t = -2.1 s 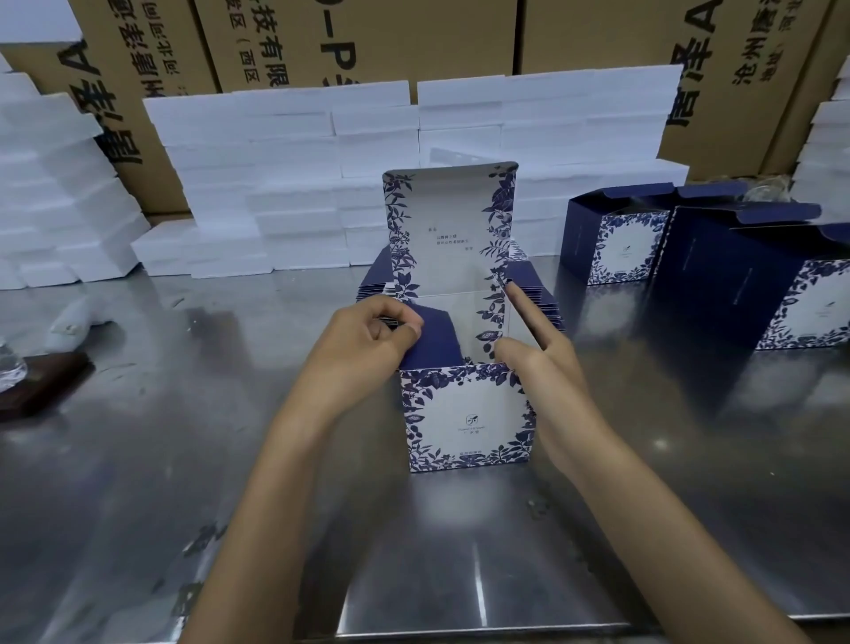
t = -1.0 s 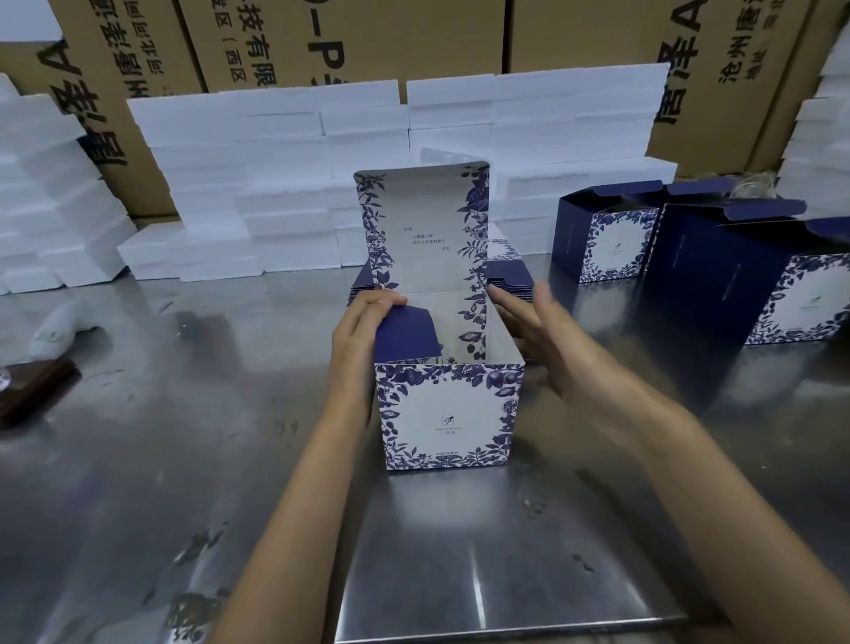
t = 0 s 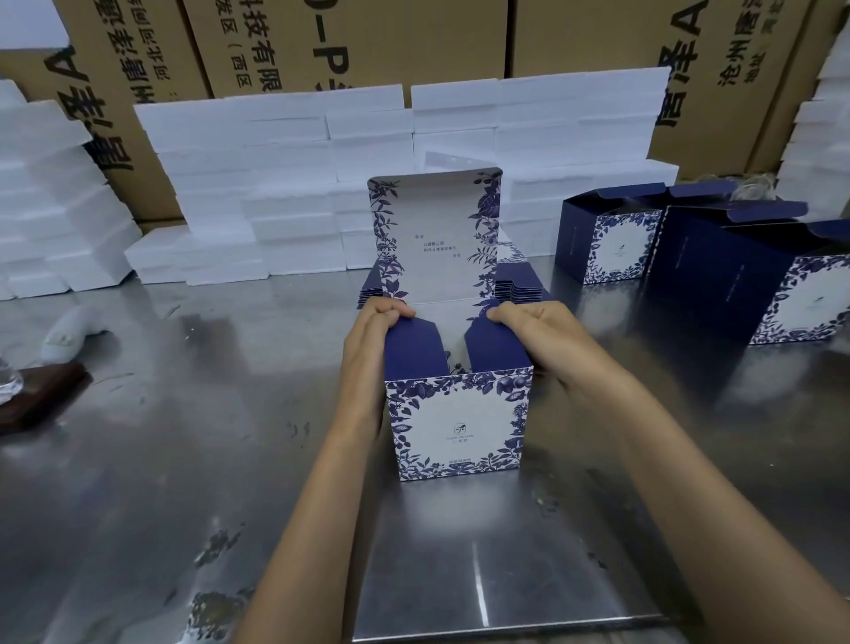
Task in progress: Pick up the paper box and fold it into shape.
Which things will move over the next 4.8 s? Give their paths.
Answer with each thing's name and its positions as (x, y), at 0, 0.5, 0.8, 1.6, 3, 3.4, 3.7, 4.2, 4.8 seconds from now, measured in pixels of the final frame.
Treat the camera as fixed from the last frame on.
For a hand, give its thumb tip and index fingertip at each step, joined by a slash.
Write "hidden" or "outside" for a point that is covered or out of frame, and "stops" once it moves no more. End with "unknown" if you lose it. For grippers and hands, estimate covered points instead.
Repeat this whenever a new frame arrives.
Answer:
navy floral paper box: (454, 382) (455, 389) (456, 391) (457, 391) (460, 395) (459, 407) (459, 404) (463, 392) (470, 379)
left hand: (395, 316)/(412, 317) (396, 315)/(402, 299) (388, 323)/(413, 315) (416, 303)/(429, 311) (425, 282)/(423, 280) (454, 338)/(447, 351) (450, 362)/(455, 370) (430, 371)/(443, 360) (423, 372)/(418, 341)
right hand: (483, 309)/(496, 334) (489, 302)/(478, 295) (466, 304)/(477, 310) (437, 299)/(446, 310) (453, 287)/(453, 297) (470, 350)/(467, 352) (463, 383)/(461, 371) (482, 373)/(479, 363) (511, 366)/(515, 331)

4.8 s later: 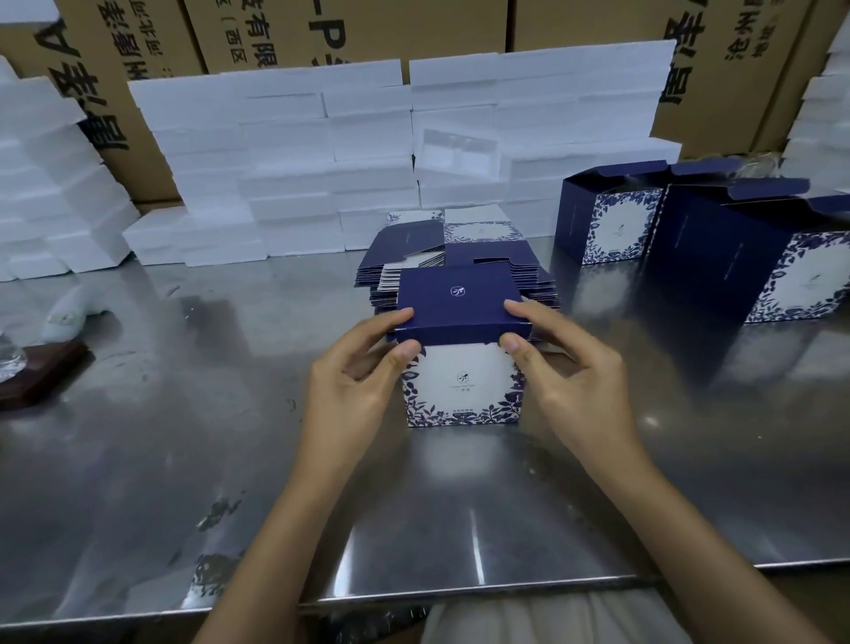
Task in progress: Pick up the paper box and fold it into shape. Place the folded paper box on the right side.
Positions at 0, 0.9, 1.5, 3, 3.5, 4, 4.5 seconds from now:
navy floral paper box: (461, 345) (660, 259) (643, 227) (626, 226) stops
navy floral paper box: (445, 239) (445, 239) (445, 239) (450, 189) (453, 174) (472, 238) (468, 258)
left hand: (418, 345)/(413, 314) (630, 253)/(636, 241) (606, 243)/(611, 199) (419, 212)/(389, 191) (468, 205)/(395, 157) (449, 246)/(431, 228) (404, 258)/(409, 246)
right hand: (506, 339)/(509, 305) (640, 279)/(650, 237) (607, 264)/(631, 207) (522, 209)/(521, 228) (540, 165)/(502, 224) (513, 250)/(499, 253) (526, 266)/(509, 269)

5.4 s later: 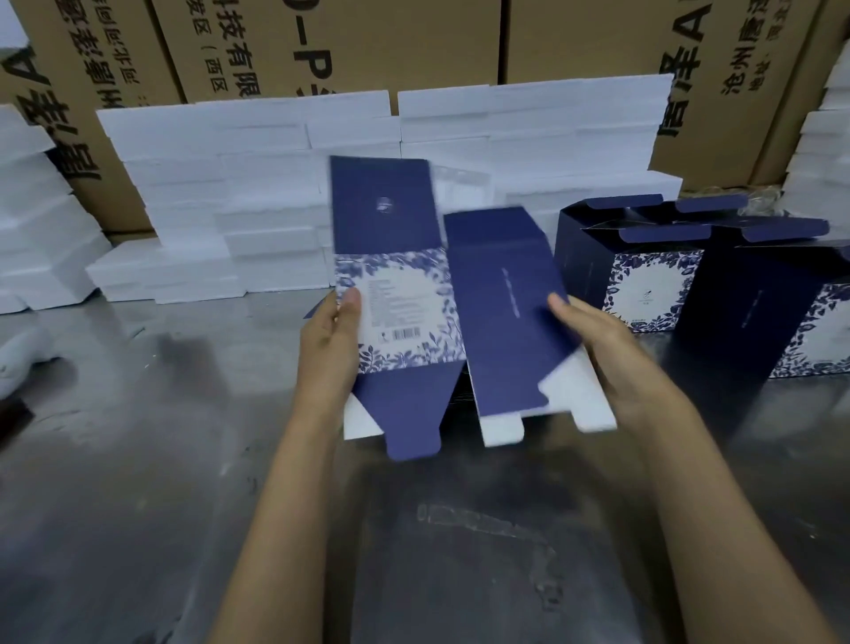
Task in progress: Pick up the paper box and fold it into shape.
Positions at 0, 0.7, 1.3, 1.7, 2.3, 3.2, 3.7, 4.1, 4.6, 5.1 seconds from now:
navy floral paper box: (454, 312) (455, 275) (438, 286) (424, 284) (428, 288) (444, 290) (444, 287) (444, 286) (449, 285) (453, 287)
left hand: (352, 289)/(376, 292) (460, 327)/(427, 239) (399, 250)/(397, 251) (399, 295)/(397, 255) (404, 292)/(403, 261) (421, 300)/(425, 255) (417, 353)/(411, 245) (433, 299)/(425, 264) (437, 292)/(440, 279) (424, 300)/(422, 271)
right hand: (543, 300)/(524, 297) (576, 274)/(541, 276) (458, 319)/(490, 259) (463, 334)/(475, 310) (479, 324)/(508, 344) (504, 268)/(508, 237) (450, 304)/(472, 259) (463, 299)/(468, 264) (456, 293)/(457, 272) (473, 293)/(477, 276)

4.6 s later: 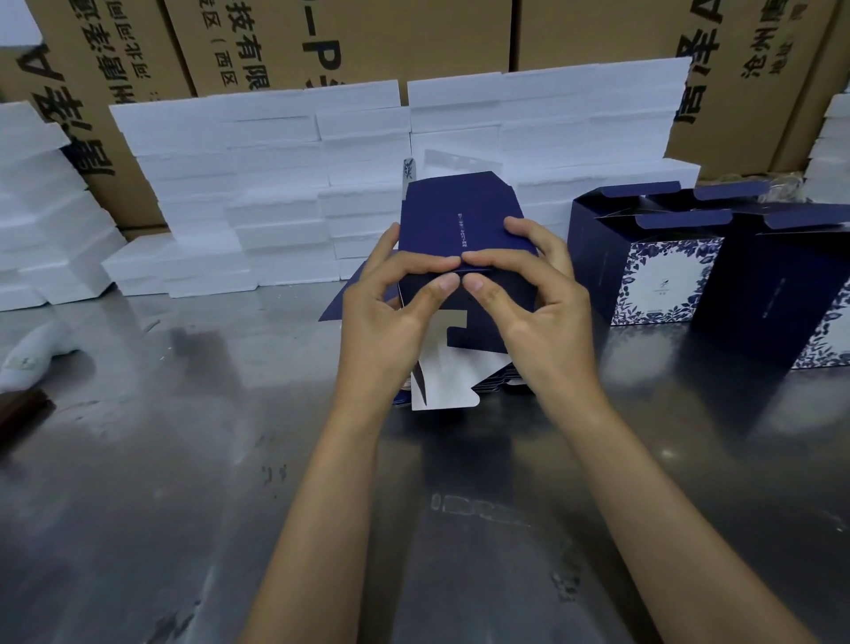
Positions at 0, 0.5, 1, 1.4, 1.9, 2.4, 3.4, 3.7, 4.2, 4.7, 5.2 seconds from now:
navy floral paper box: (462, 275) (465, 277) (447, 264) (446, 244) (493, 251) (462, 270) (461, 277) (461, 270) (455, 268) (470, 265) (485, 266)
left hand: (451, 280)/(454, 267) (438, 289)/(435, 260) (397, 265)/(387, 229) (430, 291)/(407, 264) (509, 325)/(499, 368) (436, 275)/(431, 241) (423, 279)/(429, 258) (420, 295)/(428, 267) (476, 316)/(448, 269) (474, 314)/(396, 216) (475, 325)/(415, 218)
right hand: (470, 282)/(471, 260) (487, 282)/(491, 264) (547, 249)/(546, 212) (499, 271)/(514, 223) (541, 254)/(545, 210) (482, 284)/(475, 242) (483, 284)/(483, 263) (530, 250)/(513, 212) (524, 320)/(493, 254) (493, 291)/(513, 255) (506, 283)/(524, 268)

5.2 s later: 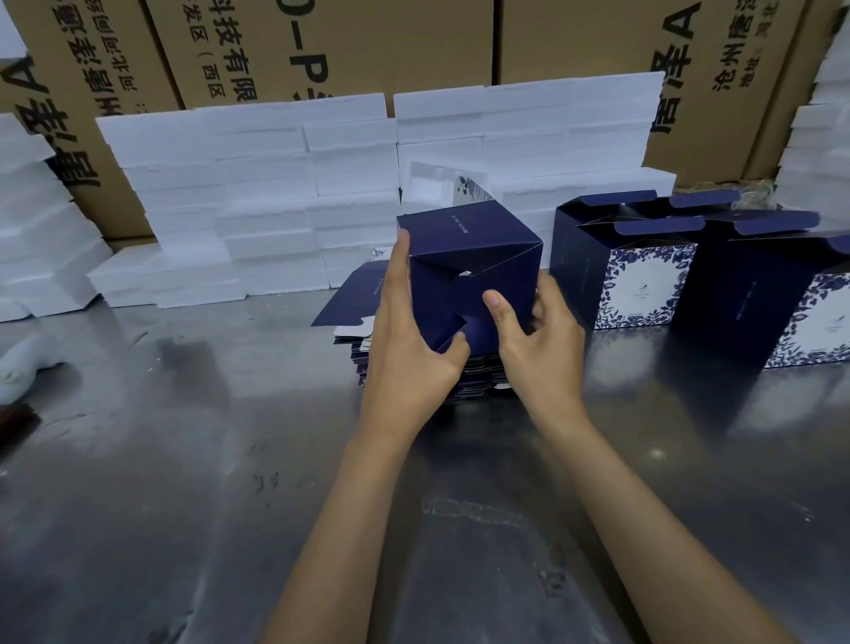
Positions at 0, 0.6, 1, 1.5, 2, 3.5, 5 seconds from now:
navy floral paper box: (470, 275) (467, 275) (463, 272) (472, 279) (490, 392) (493, 410) (478, 408)
left hand: (461, 332)/(401, 229) (465, 330)/(398, 229) (384, 274)/(373, 254) (470, 298)/(351, 232) (449, 365)/(420, 307) (420, 353)/(452, 357) (442, 341)/(445, 344)
right hand: (490, 290)/(507, 275) (490, 291)/(506, 268) (534, 263)/(511, 264) (576, 261)/(530, 275) (563, 379)/(535, 364) (544, 384)/(540, 321) (517, 360)/(583, 378)

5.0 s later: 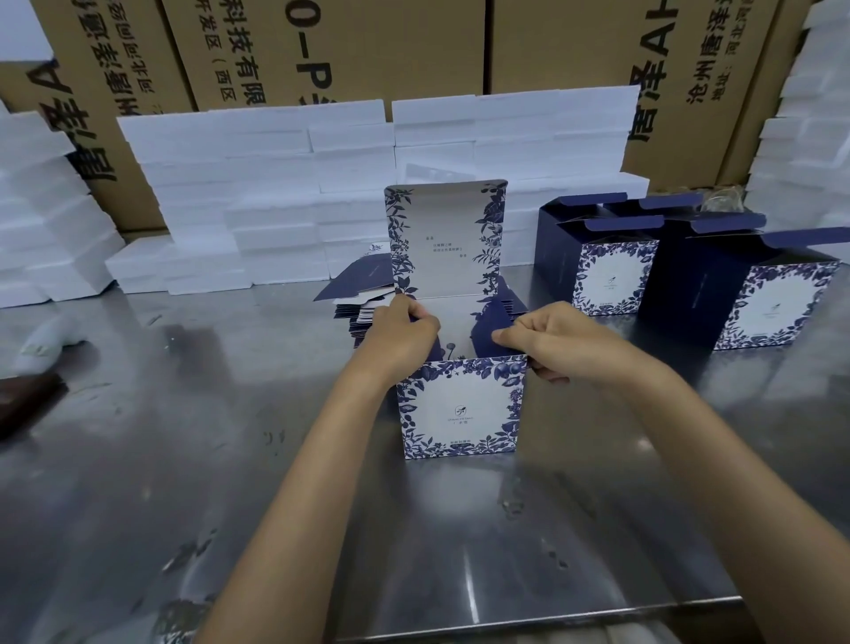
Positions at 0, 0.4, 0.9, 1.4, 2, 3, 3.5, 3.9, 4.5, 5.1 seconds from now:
left hand: (428, 317)/(430, 319) (435, 319)/(430, 321) (433, 321)/(431, 320) (408, 311)/(403, 288) (436, 291)/(444, 296) (424, 293)/(425, 304) (410, 289)/(408, 300) (423, 290)/(427, 285) (464, 362)/(458, 345) (445, 364)/(444, 352)
right hand: (490, 332)/(542, 344) (487, 306)/(521, 335) (493, 301)/(522, 308) (521, 294)/(488, 286) (459, 293)/(459, 304) (465, 295)/(467, 299) (485, 289)/(483, 299) (484, 285)/(488, 298) (475, 366)/(471, 350) (485, 374)/(488, 354)

